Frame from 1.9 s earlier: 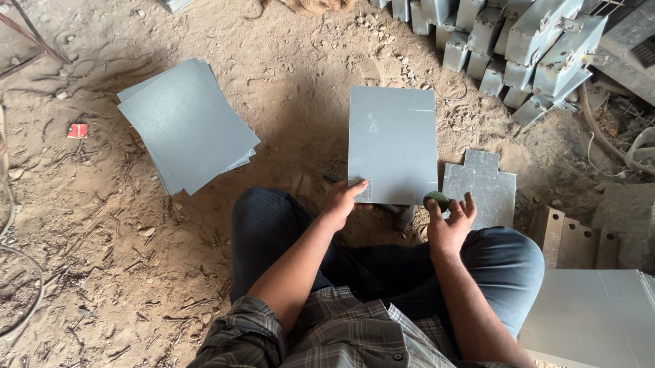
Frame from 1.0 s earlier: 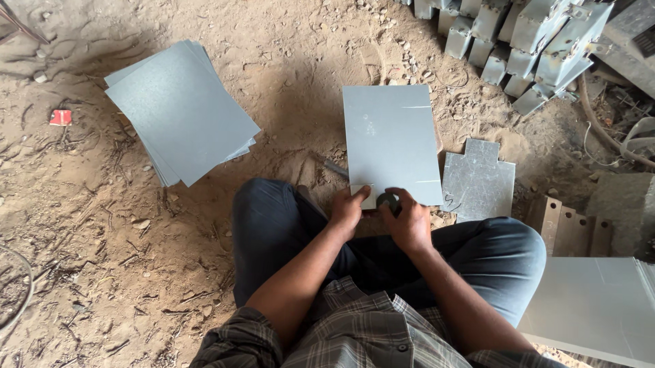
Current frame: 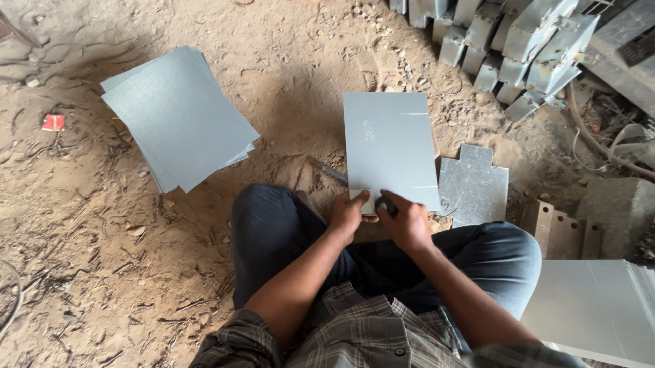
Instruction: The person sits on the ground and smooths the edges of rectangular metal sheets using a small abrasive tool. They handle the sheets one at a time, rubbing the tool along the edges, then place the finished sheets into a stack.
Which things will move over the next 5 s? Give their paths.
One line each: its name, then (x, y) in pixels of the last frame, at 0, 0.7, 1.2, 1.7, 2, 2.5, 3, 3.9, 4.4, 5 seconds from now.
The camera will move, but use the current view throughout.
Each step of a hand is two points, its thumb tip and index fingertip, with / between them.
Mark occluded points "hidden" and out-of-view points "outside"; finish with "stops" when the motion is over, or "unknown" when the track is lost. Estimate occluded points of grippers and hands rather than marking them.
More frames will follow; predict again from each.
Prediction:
small green abrasive disc: (385, 206) (384, 193) (385, 194) (384, 205) (382, 184) (382, 187) (381, 200) (383, 201) (386, 208) (388, 213)
right hand: (380, 207)/(385, 190) (379, 195)/(384, 181) (380, 198)/(385, 185) (379, 203)/(383, 189) (380, 187)/(383, 174) (377, 190)/(381, 178) (377, 198)/(380, 187) (379, 199)/(383, 186) (382, 204)/(386, 192) (384, 216)/(387, 203)

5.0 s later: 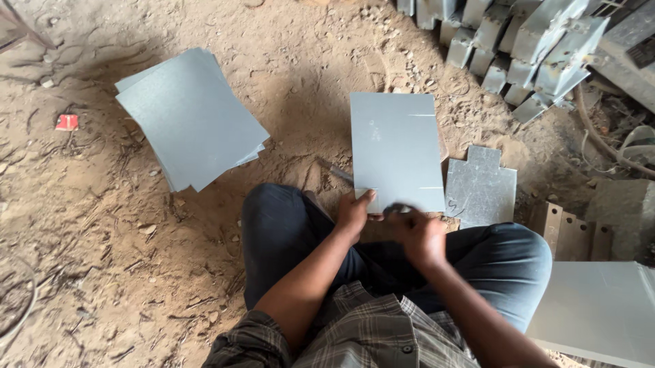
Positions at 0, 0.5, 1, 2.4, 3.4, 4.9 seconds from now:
small green abrasive disc: (395, 213) (388, 183) (388, 181) (367, 180) (350, 178) (349, 176)
right hand: (391, 216)/(394, 203) (384, 186)/(386, 170) (386, 188)/(390, 171) (369, 180)/(361, 173) (358, 181)/(352, 173) (360, 178)/(354, 170)

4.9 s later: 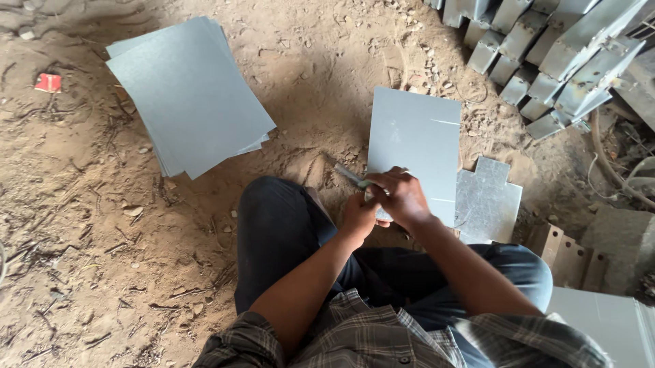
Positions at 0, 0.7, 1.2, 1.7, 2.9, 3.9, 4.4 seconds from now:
rectangular metal sheet with scored marks: (413, 154) (415, 154) (413, 156) (419, 167) (432, 168) (416, 161) (419, 164)
small green abrasive disc: (365, 184) (388, 185) (417, 189) (409, 246) (447, 224) (456, 213) (460, 219)
small square metal template: (379, 206) (378, 205) (375, 203) (379, 210) (385, 137) (348, 176) (363, 186)
left hand: (383, 193)/(389, 201) (385, 195)/(390, 199) (382, 196)/(387, 198) (393, 215)/(387, 211) (393, 145)/(382, 129) (345, 174)/(346, 172) (368, 189)/(365, 187)
right hand: (377, 187)/(371, 179) (383, 188)/(379, 178) (418, 193)/(414, 183) (413, 245)/(406, 240) (453, 226)/(447, 216) (462, 212)/(466, 201) (467, 217)/(467, 203)

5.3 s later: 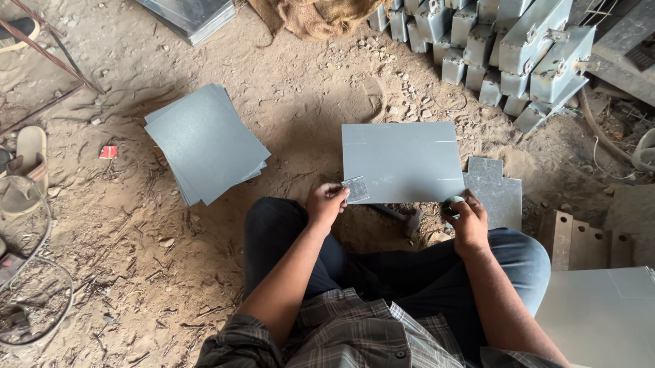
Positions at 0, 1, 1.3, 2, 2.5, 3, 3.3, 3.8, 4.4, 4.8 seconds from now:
left hand: (347, 190)/(344, 189) (344, 190)/(344, 189) (353, 200)/(337, 175) (359, 210)/(352, 181) (358, 210)/(353, 181) (358, 209)/(351, 180) (359, 211)/(339, 173) (357, 208)/(347, 191) stops

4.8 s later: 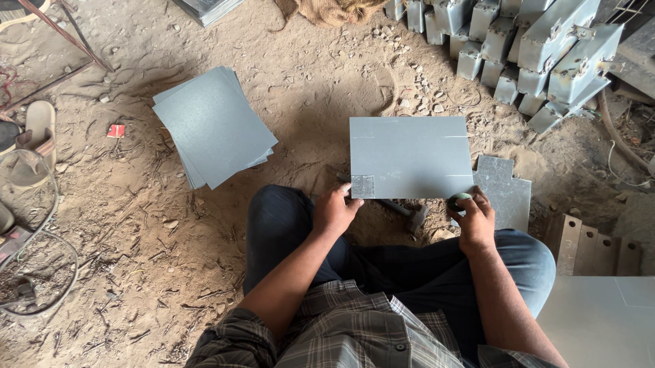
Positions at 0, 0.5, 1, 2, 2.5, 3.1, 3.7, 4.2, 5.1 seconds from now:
small green abrasive disc: (460, 202) (460, 202) (460, 202) (444, 197) (384, 192) (382, 190) (376, 167) stops
left hand: (362, 201)/(352, 184) (364, 201)/(351, 184) (363, 203)/(351, 186) (366, 180)/(372, 182) (366, 178)/(372, 179) (367, 178)/(373, 182) (365, 177)/(372, 174) stops
right hand: (462, 200)/(462, 188) (462, 200)/(465, 186) (462, 201)/(468, 187) (439, 200)/(446, 192) (377, 193)/(385, 181) (375, 190)/(385, 179) (373, 174)/(378, 156) (372, 169)/(375, 151) (372, 174)/(375, 157)

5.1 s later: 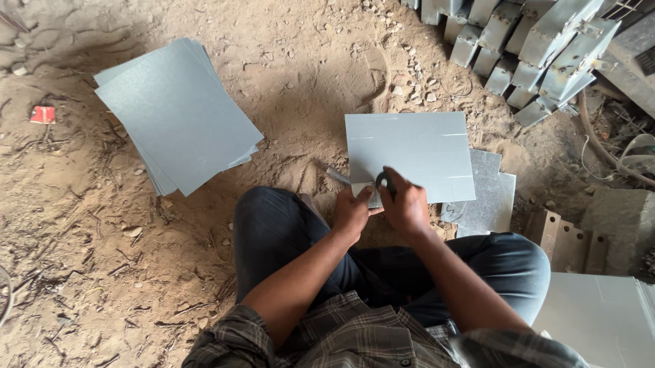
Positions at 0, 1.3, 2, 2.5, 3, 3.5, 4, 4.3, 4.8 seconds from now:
small green abrasive disc: (385, 182) (387, 199) (384, 175) (376, 168) (347, 173) (349, 173) (356, 175) (350, 174) (350, 175)
right hand: (383, 190)/(386, 170) (385, 201)/(388, 182) (381, 178)/(383, 161) (378, 172)/(375, 159) (353, 174)/(348, 164) (353, 176)/(348, 169) stops

